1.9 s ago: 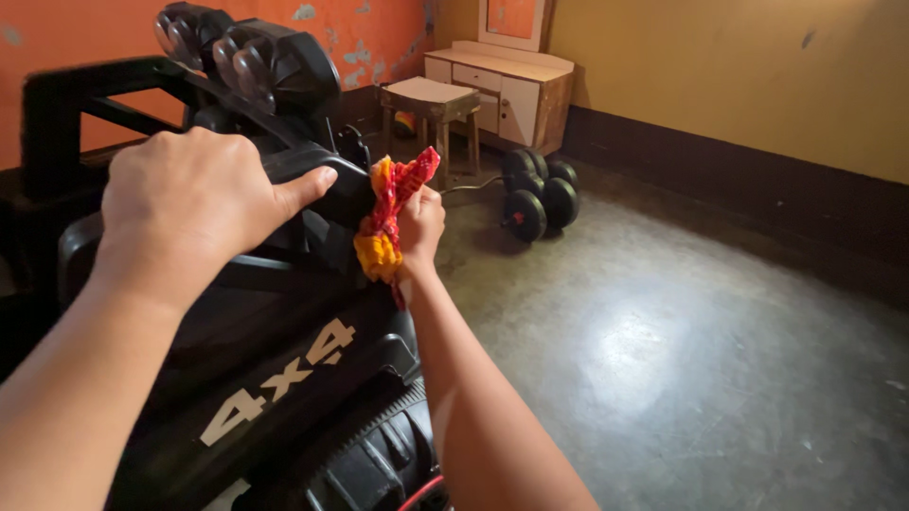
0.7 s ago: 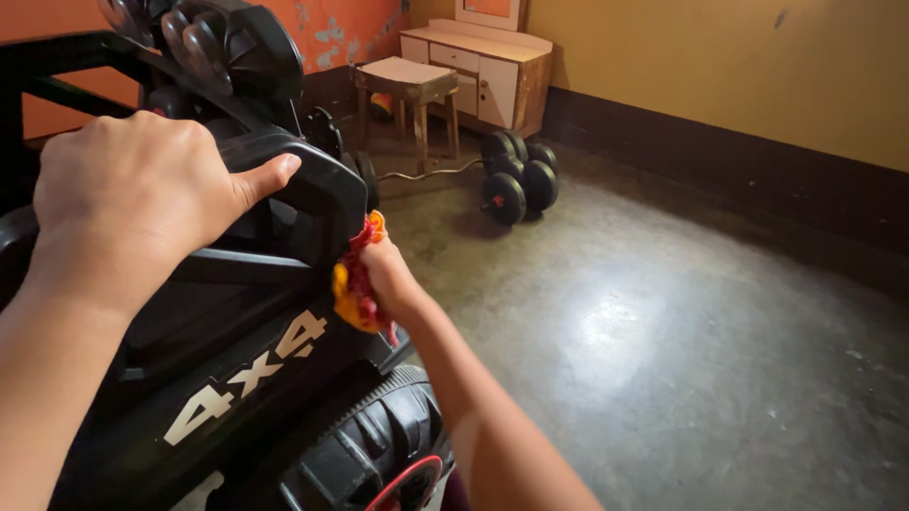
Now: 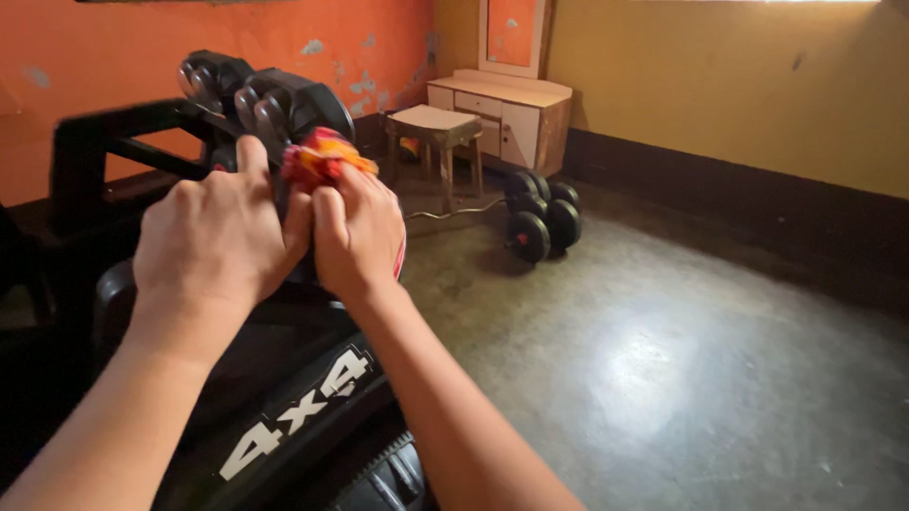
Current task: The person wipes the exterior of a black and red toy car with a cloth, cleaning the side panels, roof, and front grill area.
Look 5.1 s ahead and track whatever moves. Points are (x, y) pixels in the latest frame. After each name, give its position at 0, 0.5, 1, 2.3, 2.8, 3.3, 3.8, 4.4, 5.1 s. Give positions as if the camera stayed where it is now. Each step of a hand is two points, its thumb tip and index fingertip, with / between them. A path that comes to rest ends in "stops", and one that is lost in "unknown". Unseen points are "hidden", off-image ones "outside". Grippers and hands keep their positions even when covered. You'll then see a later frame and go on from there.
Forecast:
red and yellow cloth: (327, 158) (276, 155) (342, 183) (409, 264) (381, 227) (390, 259) (323, 364) (297, 311) (281, 311)
left hand: (307, 184)/(246, 179) (277, 184)/(234, 130) (262, 188)/(229, 162) (257, 186)/(235, 182) (258, 188)/(234, 192) (258, 187)/(236, 184) (255, 176)/(235, 160) (112, 378)/(111, 391) (119, 370)/(101, 376)
right hand: (318, 182)/(321, 183) (262, 163)/(284, 186) (312, 208)/(337, 184) (449, 251)/(424, 227) (410, 191)/(402, 187) (418, 216)/(386, 246) (305, 396)/(327, 343) (288, 320)/(290, 279) (212, 292)/(230, 298)

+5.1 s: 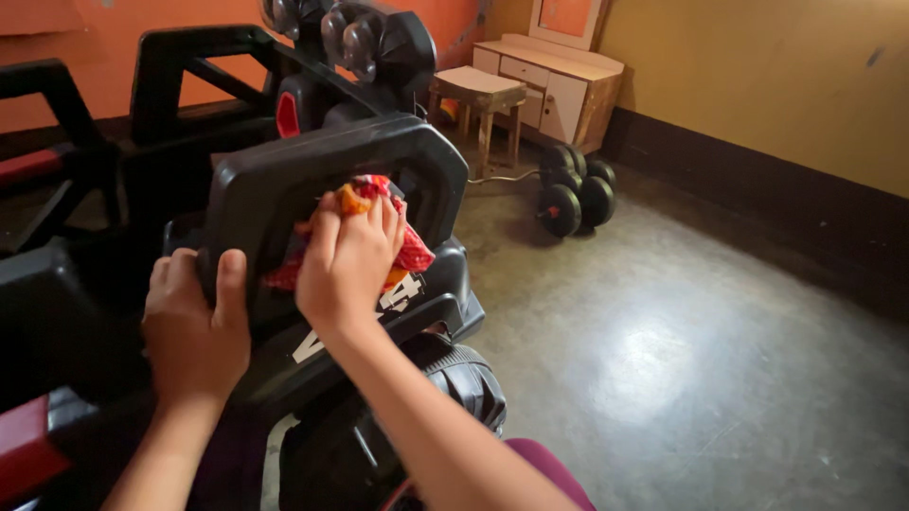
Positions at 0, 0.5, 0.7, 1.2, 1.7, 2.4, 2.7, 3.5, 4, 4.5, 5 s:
red and yellow cloth: (369, 224) (357, 247) (344, 236) (356, 217) (351, 233) (398, 262) (373, 216) (348, 207) (370, 207) (354, 287) (294, 273)
right hand: (320, 197)/(325, 210) (323, 257)/(334, 219) (320, 233)/(347, 214) (333, 240)/(356, 210) (322, 234)/(337, 201) (399, 263)/(422, 221) (356, 221)/(350, 219) (310, 240)/(340, 221) (342, 247)/(352, 221) (306, 349)/(310, 315) (271, 325)/(304, 328)

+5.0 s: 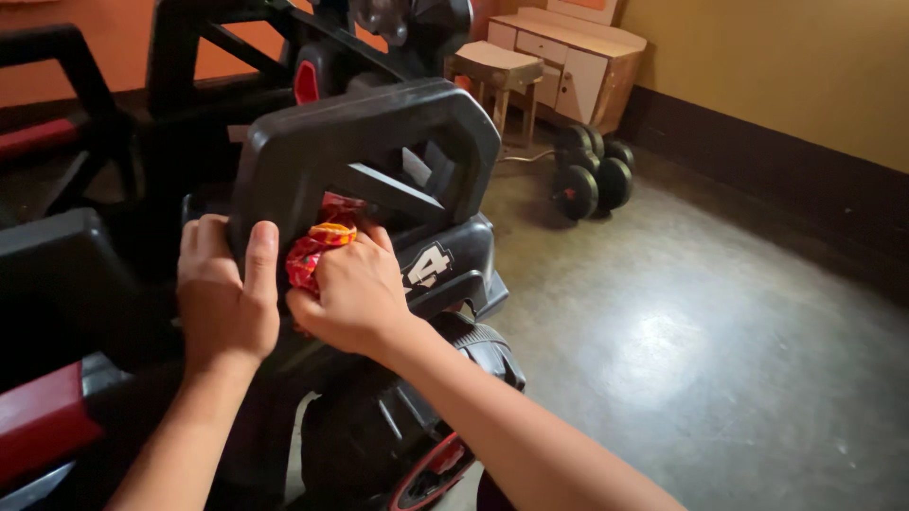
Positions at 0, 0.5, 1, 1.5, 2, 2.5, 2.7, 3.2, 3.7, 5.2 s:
red and yellow cloth: (321, 247) (325, 228) (328, 252) (366, 238) (357, 263) (376, 203) (338, 220) (317, 217) (311, 245) (324, 303)
left hand: (268, 227)/(250, 232) (257, 230)/(236, 217) (250, 230)/(229, 204) (262, 227)/(228, 213) (264, 226)/(238, 221) (264, 231)/(240, 227) (261, 233)/(236, 222) (254, 228)/(240, 226) (247, 231)/(230, 225) (235, 232)/(233, 226)
right hand: (298, 297)/(330, 301) (318, 207)/(316, 200) (301, 303)/(308, 302) (386, 286)/(368, 265) (390, 230)/(351, 214) (417, 178)/(382, 153) (325, 211)/(327, 199) (290, 248)/(298, 229) (306, 294)/(330, 299) (302, 379)/(287, 325)

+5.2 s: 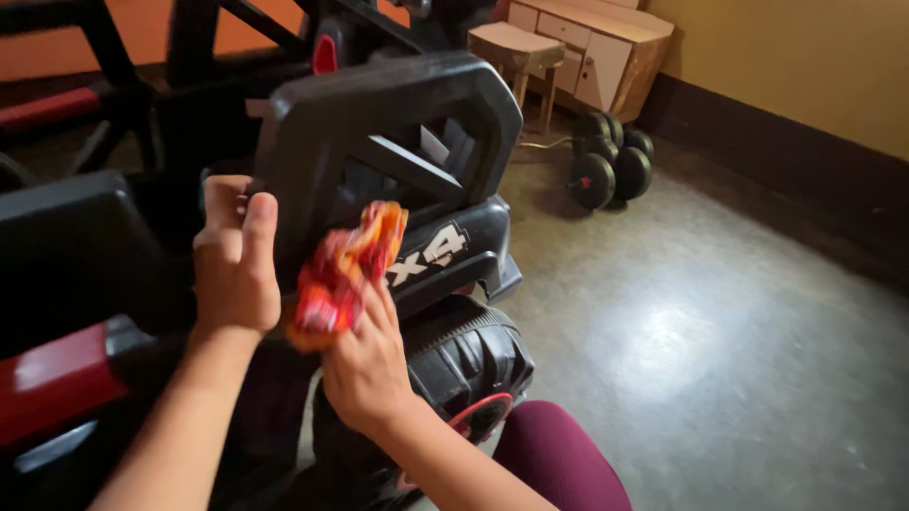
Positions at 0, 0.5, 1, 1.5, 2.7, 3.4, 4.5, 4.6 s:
red and yellow cloth: (345, 271) (306, 86) (309, 158) (295, 212) (357, 105) (427, 134) (458, 131) (477, 165)
left hand: (262, 196)/(259, 193) (188, 199)/(238, 193) (207, 229)/(182, 147) (218, 230)/(202, 155) (321, 207)/(272, 167) (353, 112)/(308, 92) (330, 122)/(300, 112) (321, 129)/(296, 119)
right hand: (324, 344)/(310, 291) (269, 170)/(264, 110) (238, 227)/(256, 212) (297, 280)/(262, 265) (317, 95)/(326, 79) (360, 72)/(395, 85) (501, 70)/(483, 87) (520, 90)/(500, 113)

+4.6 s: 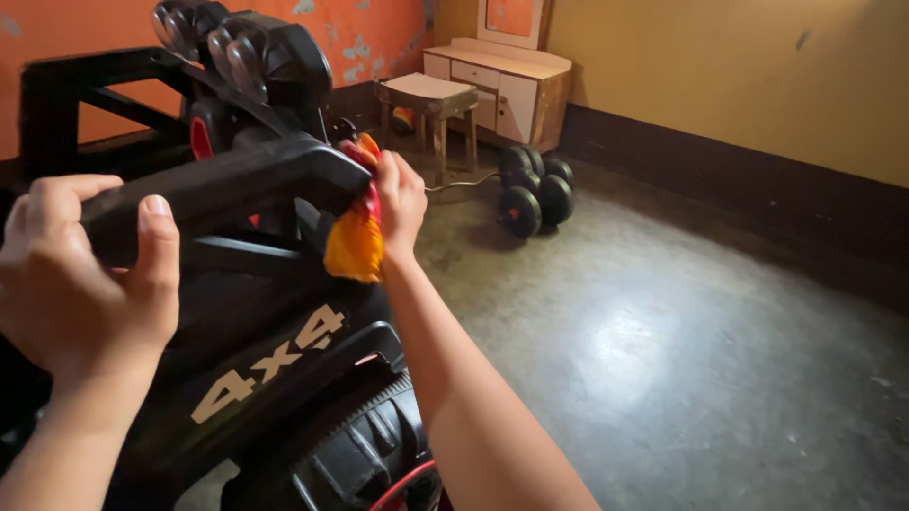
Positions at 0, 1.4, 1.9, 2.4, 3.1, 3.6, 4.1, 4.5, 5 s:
red and yellow cloth: (358, 227) (233, 333) (320, 310) (301, 242) (306, 251) (263, 251) (287, 252) (253, 331) (315, 297)
left hand: (141, 228)/(110, 221) (134, 227)/(104, 217) (133, 225)/(100, 216) (137, 216)/(95, 205) (137, 213)/(92, 201) (148, 206)/(91, 189) (137, 200)/(84, 195) (84, 283)/(75, 282) (89, 301)/(95, 317)
right hand: (388, 150)/(376, 171) (275, 279)/(253, 236) (356, 312)/(351, 273) (330, 240)/(336, 214) (247, 236)/(234, 231) (208, 287)/(218, 246) (313, 292)/(296, 235) (250, 387)/(219, 332) (177, 304)/(205, 302)

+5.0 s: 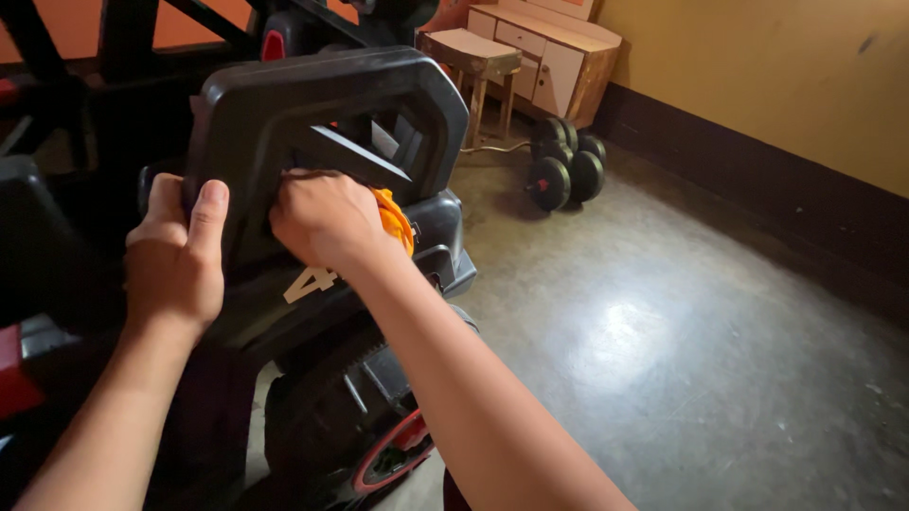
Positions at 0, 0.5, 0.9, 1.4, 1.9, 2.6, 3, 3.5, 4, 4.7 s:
red and yellow cloth: (392, 220) (355, 234) (437, 218) (319, 263) (233, 278) (146, 230) (136, 270) (155, 316) (60, 284) (42, 190)
left hand: (215, 183)/(205, 204) (237, 221)/(195, 200) (247, 299)/(162, 240) (132, 348)/(44, 310) (53, 370)/outside (112, 301)/(42, 294) (103, 299)/(47, 292) (93, 301)/(39, 286) (82, 296)/(38, 291) (88, 308)/(33, 296)
right hand: (275, 205)/(294, 210) (307, 291)/(291, 246) (386, 245)/(397, 210) (275, 321)/(248, 279) (168, 337)/(118, 292) (137, 254)/(161, 173) (141, 305)/(143, 254) (149, 283)/(126, 242) (65, 213)/(76, 161) outside

